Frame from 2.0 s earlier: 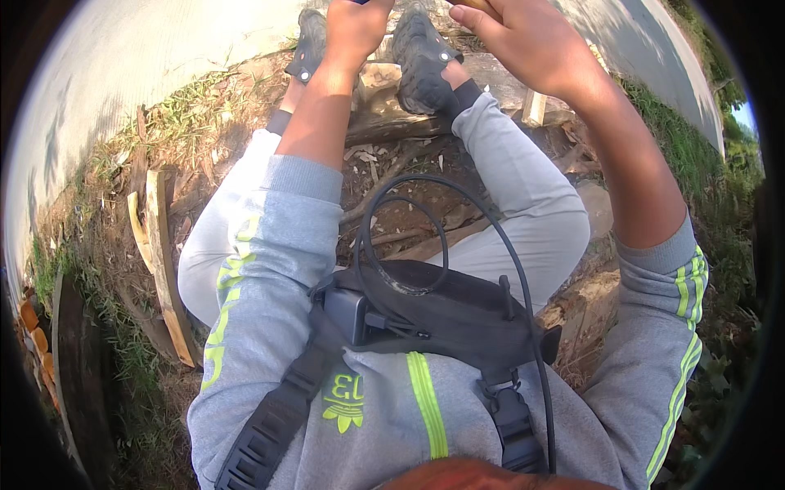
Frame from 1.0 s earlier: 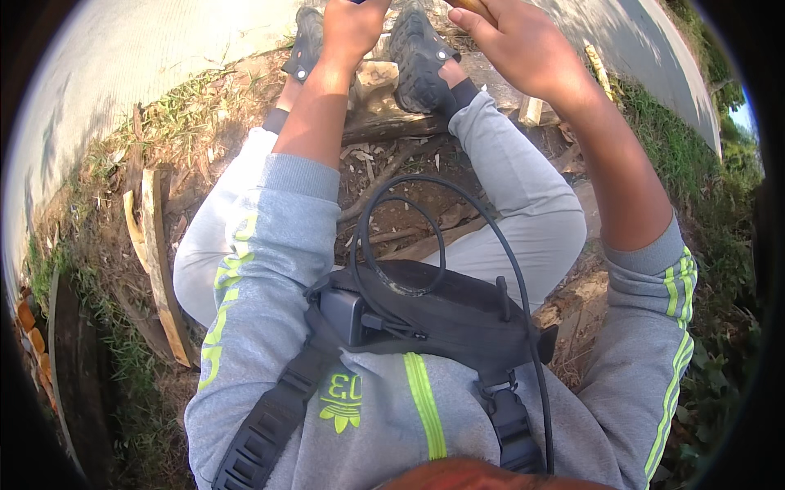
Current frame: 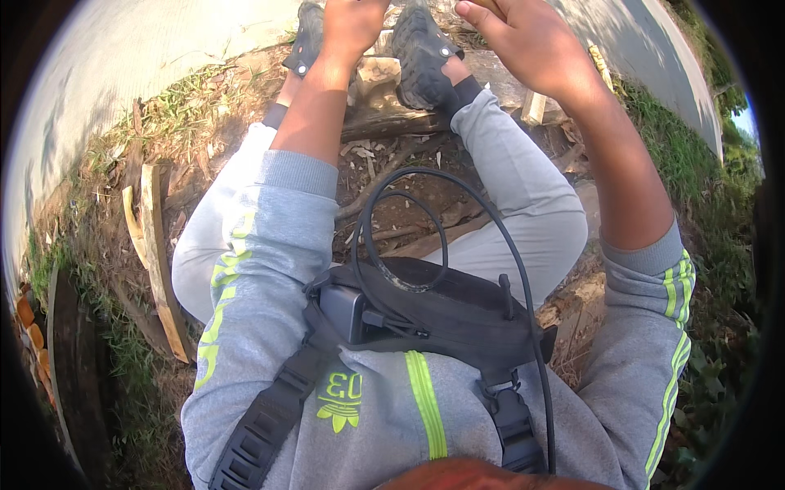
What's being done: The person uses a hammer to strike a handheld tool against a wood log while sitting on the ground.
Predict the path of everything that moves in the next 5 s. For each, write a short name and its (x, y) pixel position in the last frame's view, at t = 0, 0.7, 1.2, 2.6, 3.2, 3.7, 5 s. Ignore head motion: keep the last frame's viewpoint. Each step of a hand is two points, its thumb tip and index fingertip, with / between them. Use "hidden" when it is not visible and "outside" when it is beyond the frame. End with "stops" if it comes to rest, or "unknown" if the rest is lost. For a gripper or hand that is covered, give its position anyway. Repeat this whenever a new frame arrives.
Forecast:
claw hammer with wooden handle: (485, 5) (475, 0) outside (462, 69) (457, 49) (424, 64) outside
left hand: outside/(379, 2) outside/(379, 7) outside/(385, 6) outside/(399, 10) outside/(391, 2) outside outside/(420, 8)
right hand: outside outside (468, 15)/(474, 19) (447, 109)/(460, 115) (450, 96)/(464, 101) (431, 95)/(450, 96) (531, 14)/(536, 7)

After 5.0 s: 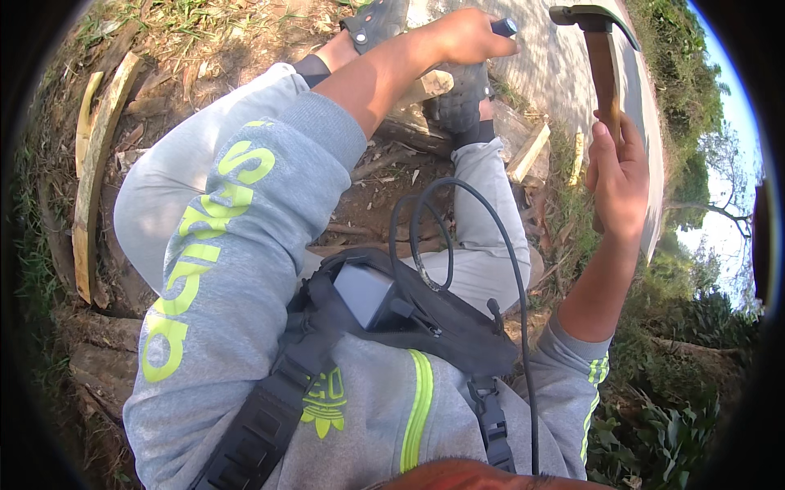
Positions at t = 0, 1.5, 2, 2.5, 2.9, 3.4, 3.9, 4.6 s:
claw hammer with wooden handle: (605, 83) (569, 82) (626, 87) (649, 85) (560, 79) (584, 79) (646, 98) (579, 76)
left hand: (520, 53)/(494, 49) (512, 46)/(501, 47) (504, 47)/(488, 47) (504, 49)/(492, 45) (500, 51)/(491, 49) (500, 52)/(496, 47) (497, 50)/(491, 45) (503, 62)/(489, 57)
right hand: (598, 124)/(598, 117) (582, 107)/(581, 117) (598, 101)/(590, 120) (597, 103)/(591, 114) (571, 105)/(569, 118) (584, 106)/(578, 118) (609, 104)/(594, 109) (582, 107)/(577, 122)

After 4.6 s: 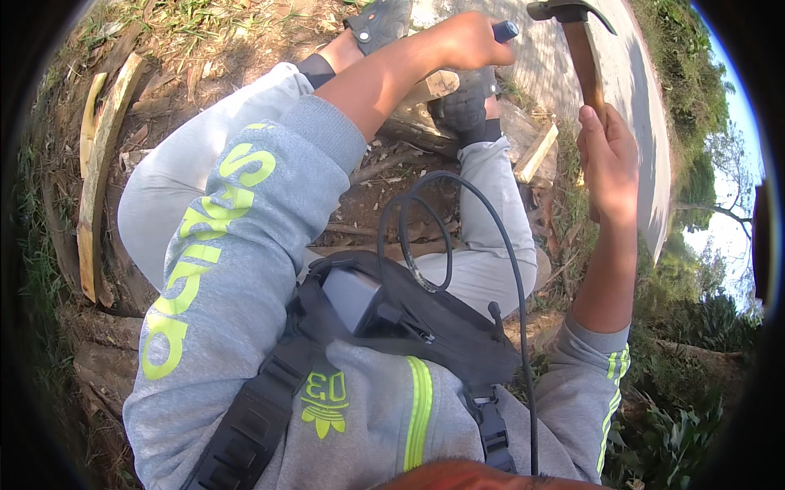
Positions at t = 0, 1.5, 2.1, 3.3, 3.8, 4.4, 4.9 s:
claw hammer with wooden handle: (587, 73) (655, 85) (595, 77) (589, 78) (569, 86) (533, 132) (466, 133)
chisel with blue handle: (497, 34) (492, 33) (494, 35) (489, 35) (491, 36) (479, 25) (461, 40)
left hand: (510, 59)/(495, 53) (507, 58)/(489, 53) (508, 57)/(490, 53) (506, 56)/(492, 51) (503, 56)/(492, 49) (502, 37)/(490, 38) (494, 39)/(474, 52)
right hand: (591, 105)/(586, 121) (597, 106)/(591, 120) (604, 114)/(592, 123) (598, 105)/(590, 121) (576, 109)/(575, 121) (516, 151)/(503, 159) (455, 169)/(449, 160)

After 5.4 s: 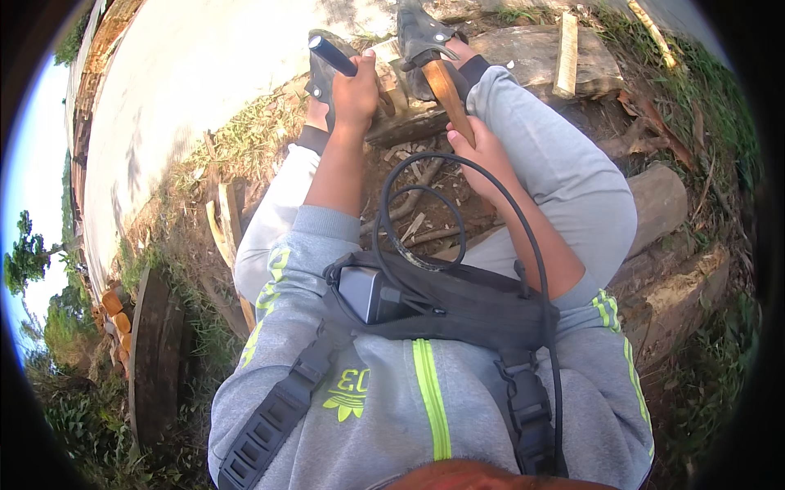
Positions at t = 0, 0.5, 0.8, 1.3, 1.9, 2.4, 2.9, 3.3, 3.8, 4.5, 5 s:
claw hammer with wooden handle: (446, 94) (437, 98) (433, 104) (430, 104) (435, 101) (467, 38) (384, 4) (407, 12) (407, 40) (447, 38) (449, 52)
chisel with blue handle: (345, 65) (332, 55) (345, 64) (342, 70) (344, 67) (356, 46) (366, 43) (366, 43) (372, 44) stops
left hand: (375, 52)/(373, 71) (337, 27)/(345, 42) (342, 21)/(351, 42) (341, 31)/(348, 52) (355, 33)/(358, 54) (383, 34)/(383, 49) (389, 33)/(389, 51) (389, 33)/(388, 51) (397, 41)/(397, 58) (395, 39)/(391, 47) (394, 39)/(387, 54)
right hand: (452, 130)/(452, 124) (447, 136)/(449, 131) (443, 140)/(446, 135) (448, 135)/(451, 136) (450, 134)/(453, 138) (480, 91)/(482, 93) (412, 63)/(441, 48) (442, 58)/(475, 58) (440, 72)/(466, 67) (431, 89)/(451, 83) (434, 103)/(453, 101)

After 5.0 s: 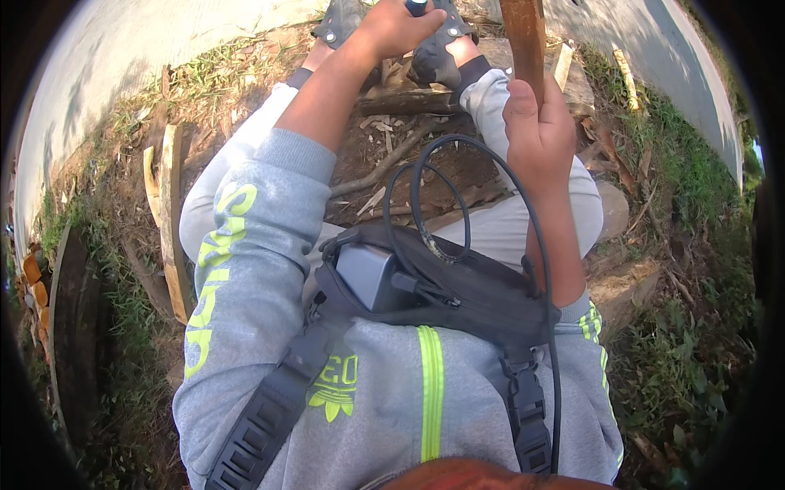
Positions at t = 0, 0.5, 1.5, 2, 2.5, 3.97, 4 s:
claw hammer with wooden handle: (526, 44) (503, 44) (494, 38) (499, 55) (502, 55) (509, 73) (517, 71)
chisel with blue handle: (415, 9) (410, 13) (413, 16) (419, 19) (416, 14) (441, 35) (441, 36)
left hand: (439, 14)/(422, 25) (441, 19)/(423, 29) (447, 30)/(425, 40) (447, 36)/(428, 42) (446, 32)/(428, 38) (462, 52)/(445, 56) (462, 53)/(445, 57)
right hand: (504, 77)/(504, 82) (503, 80)/(504, 86) (501, 79)/(503, 70) (505, 95)/(506, 97) (509, 97)/(512, 97) (516, 113)/(516, 111) (521, 114)/(520, 110)

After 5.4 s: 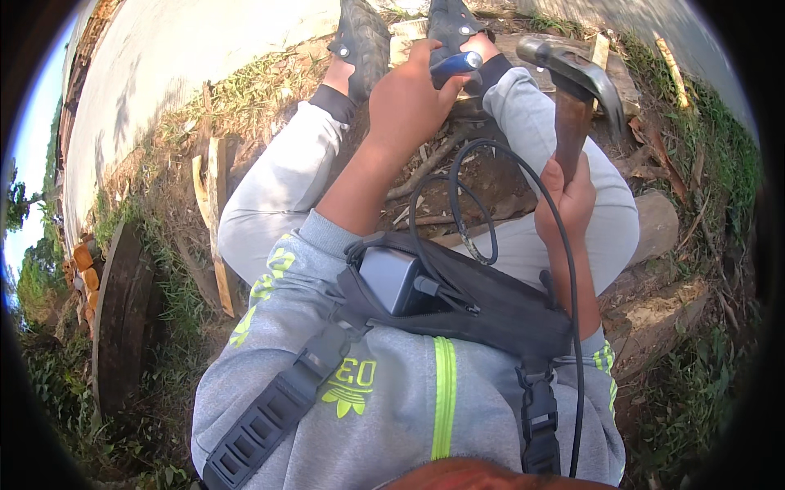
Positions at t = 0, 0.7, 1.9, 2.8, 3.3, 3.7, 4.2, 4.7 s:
claw hammer with wooden handle: (572, 126) (612, 147) (565, 126) (426, 67) (440, 73) (447, 72) stops
chisel with blue handle: (446, 69) (465, 75) (458, 58) (398, 100) (326, 76) (350, 26) (351, 21) (354, 15)
left hand: (467, 80)/(430, 49) (497, 93)/(475, 67) (466, 66)/(444, 59) (422, 98)/(413, 87) (336, 72)/(331, 63) (352, 14)/(358, 11) (351, 7)/(360, 6) (350, 1)/outside
right hand: (550, 156)/(552, 155) (569, 161)/(562, 168) (554, 161)/(543, 167) (448, 94)/(464, 95) (454, 100)/(467, 105) (460, 100)/(471, 105) (461, 100)/(466, 104) (461, 100)/(464, 102)

